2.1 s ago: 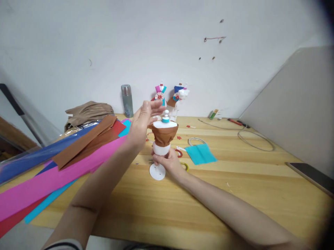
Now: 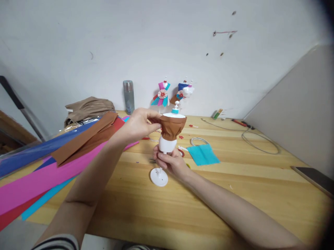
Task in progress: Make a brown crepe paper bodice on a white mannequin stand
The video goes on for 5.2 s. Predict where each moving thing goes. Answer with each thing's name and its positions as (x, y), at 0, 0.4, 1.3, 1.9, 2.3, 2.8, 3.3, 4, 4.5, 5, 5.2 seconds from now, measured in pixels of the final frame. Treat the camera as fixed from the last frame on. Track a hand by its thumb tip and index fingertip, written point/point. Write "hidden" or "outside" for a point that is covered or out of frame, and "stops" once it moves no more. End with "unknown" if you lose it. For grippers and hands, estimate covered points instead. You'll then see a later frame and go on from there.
white mannequin stand with brown paper bodice: (168, 144) (168, 144) (168, 144) (170, 143) (169, 142) (170, 143) (169, 145) (167, 151) (169, 145) (176, 131) (171, 131)
left hand: (160, 126)/(168, 125) (161, 122)/(164, 122) (167, 136)/(175, 128) (166, 135)/(168, 134) (167, 133)/(164, 136) (162, 121)/(164, 119) (161, 120)/(168, 119) (167, 127)/(168, 122) (168, 133)/(167, 132) (185, 127)/(179, 129) (185, 128)/(178, 129)
right hand: (157, 154)/(155, 151) (157, 154)/(155, 150) (158, 155)/(156, 151) (160, 154)/(156, 150) (160, 154)/(157, 151) (160, 154)/(157, 151) (161, 158)/(157, 155) (157, 164)/(155, 163) (158, 154)/(156, 150) (168, 142)/(168, 137) (164, 146)/(166, 135)

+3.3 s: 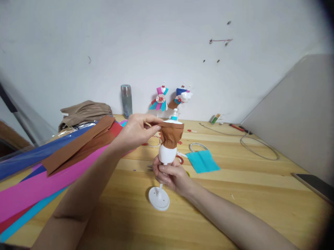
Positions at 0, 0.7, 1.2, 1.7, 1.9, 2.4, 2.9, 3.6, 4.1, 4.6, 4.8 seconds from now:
white mannequin stand with brown paper bodice: (168, 153) (165, 161) (168, 153) (175, 138) (170, 139) (171, 142) (174, 147) (170, 148) (175, 152) (171, 150) (164, 145)
left hand: (159, 127)/(166, 126) (166, 135)/(166, 129) (166, 141)/(166, 140) (184, 135)/(178, 136) (184, 137)/(177, 136) (179, 137)/(183, 141) (190, 146)/(182, 152) (180, 139)/(179, 148) unknown
right hand: (159, 169)/(155, 165) (155, 175)/(153, 173) (156, 164)/(154, 158) (166, 150)/(166, 145) (162, 154)/(164, 143) (185, 140)/(187, 144) (180, 142)/(188, 143) (183, 135)/(197, 140) (188, 134)/(203, 139) (189, 135)/(200, 138) (194, 133)/(204, 132)

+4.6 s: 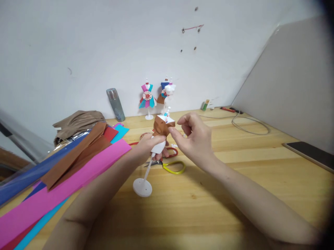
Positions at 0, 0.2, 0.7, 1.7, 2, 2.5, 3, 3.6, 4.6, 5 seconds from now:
white mannequin stand with brown paper bodice: (158, 144) (152, 141) (142, 143) (141, 159) (144, 150) (131, 160) hidden hidden hidden (133, 161)
white tape roll: (191, 138) (191, 138) (191, 138) (191, 138) (191, 138) (191, 138) (191, 138) (185, 130) (170, 136) (170, 136)
small turquoise paper piece: (195, 149) (195, 149) (195, 149) (195, 149) (195, 149) (195, 149) (195, 149) (192, 146) (185, 157) (185, 157)
left hand: (166, 135)/(167, 143) (161, 131)/(161, 139) (150, 133)/(149, 137) (148, 161)/(145, 156) (152, 152)/(145, 144) (135, 164)/(135, 162) unknown
right hand: (170, 127)/(180, 128) (175, 124)/(183, 122) (184, 119)/(186, 115) (183, 123)/(184, 123) (166, 155)/(181, 155) (185, 147)/(191, 148) (201, 135)/(200, 136) (186, 129)/(189, 131) (173, 143)/(181, 143) (173, 135)/(176, 136)

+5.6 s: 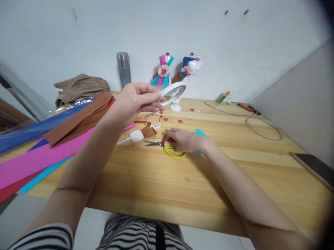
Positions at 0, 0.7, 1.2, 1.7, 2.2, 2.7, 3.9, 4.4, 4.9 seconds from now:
white tape roll: (172, 94) (161, 85) (170, 94) (169, 92) (172, 93) (175, 92) (176, 106) (187, 129) (189, 135)
scissors with red and yellow handles: (165, 144) (185, 132) (191, 122) (181, 125) (181, 122) (180, 122) (167, 155) stops
left hand: (160, 94)/(159, 98) (155, 86)/(150, 90) (161, 96)/(157, 97) (161, 93)/(157, 96) (162, 98)/(161, 99) (164, 102)/(163, 102) (164, 111)/(163, 111) unknown
right hand: (176, 148)/(167, 144) (183, 141)/(186, 134) (187, 128)/(177, 128) (172, 129)/(176, 132) (179, 115)/(178, 136) (180, 113)/(179, 140) (188, 129)/(191, 134) (193, 135)/(189, 138) (197, 123)/(196, 123)

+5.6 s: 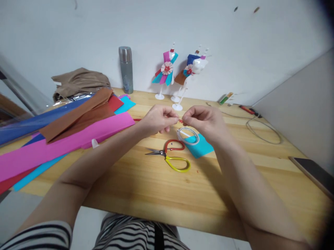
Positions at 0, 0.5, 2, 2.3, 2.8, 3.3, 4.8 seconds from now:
small cut strip of tape: (180, 120) (162, 130) (150, 137) (151, 137) (150, 139) (150, 138) (148, 140)
left hand: (178, 120)/(177, 121) (149, 123)/(147, 125) (145, 137)/(141, 139) (142, 137)/(138, 140) (144, 137)/(140, 141) (143, 137)/(142, 141) (141, 138)/(137, 143)
right hand: (179, 116)/(185, 122) (164, 128)/(168, 131) (155, 133)/(154, 139) (154, 134)/(154, 138) (151, 137)/(151, 142) (152, 135)/(155, 141) (152, 138)/(152, 144)

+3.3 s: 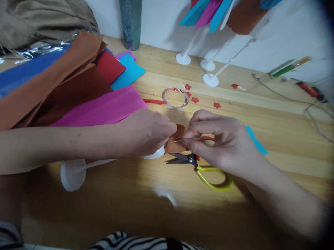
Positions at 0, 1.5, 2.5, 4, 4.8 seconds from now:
left hand: (160, 134)/(159, 141) (157, 138)/(153, 148) (169, 143)/(161, 149) (156, 149)/(151, 156) (154, 149)/(149, 156)
right hand: (181, 137)/(188, 149) (178, 139)/(178, 149) (176, 139)/(177, 149) (188, 141)/(179, 150) (184, 138)/(178, 147)

